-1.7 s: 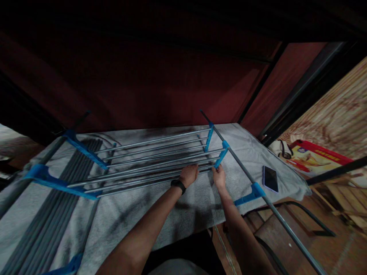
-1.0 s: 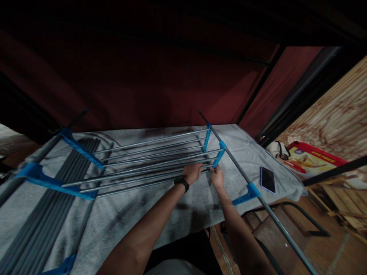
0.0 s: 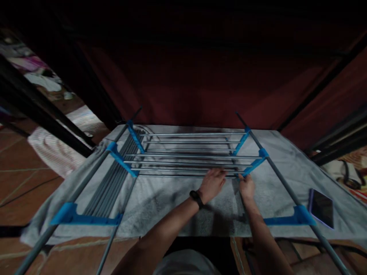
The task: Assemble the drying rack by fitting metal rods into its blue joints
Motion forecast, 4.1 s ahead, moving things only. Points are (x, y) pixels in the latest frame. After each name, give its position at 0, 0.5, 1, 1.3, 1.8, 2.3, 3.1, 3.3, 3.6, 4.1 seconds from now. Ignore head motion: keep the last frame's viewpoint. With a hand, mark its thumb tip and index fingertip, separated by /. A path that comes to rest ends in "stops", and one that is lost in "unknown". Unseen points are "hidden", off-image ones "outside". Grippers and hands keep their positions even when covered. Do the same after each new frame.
metal drying rack with blue joints: (189, 157) (193, 158) (192, 159) (193, 161) (199, 162) stops
left hand: (224, 181)/(228, 175) (139, 184)/(140, 182) (135, 184)/(134, 179) (137, 184)/(139, 181) (142, 187)/(144, 184) (144, 184)/(144, 184) stops
right hand: (240, 175)/(239, 174) (240, 176)/(240, 177) (240, 176)/(240, 177) (242, 177)/(242, 178) (250, 181)/(251, 182) (250, 188)/(255, 183) (208, 185)/(205, 182) stops

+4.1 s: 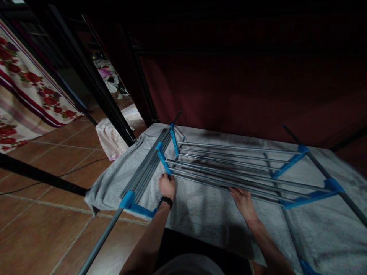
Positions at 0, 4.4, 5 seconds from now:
left hand: (171, 177)/(171, 177) (168, 175)/(168, 170) (165, 161)/(159, 154)
right hand: (232, 194)/(228, 190) (302, 199)/(303, 199) (231, 172)/(221, 165)

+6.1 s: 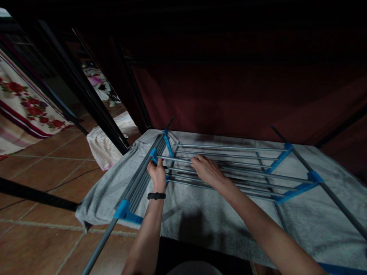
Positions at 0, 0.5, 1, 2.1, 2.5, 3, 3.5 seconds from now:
right hand: (193, 165)/(192, 166) (193, 165)/(193, 166) (193, 167)/(193, 167) (194, 167)/(193, 168) (194, 167)/(193, 168) (195, 166)/(193, 168) (228, 191)/(218, 184)

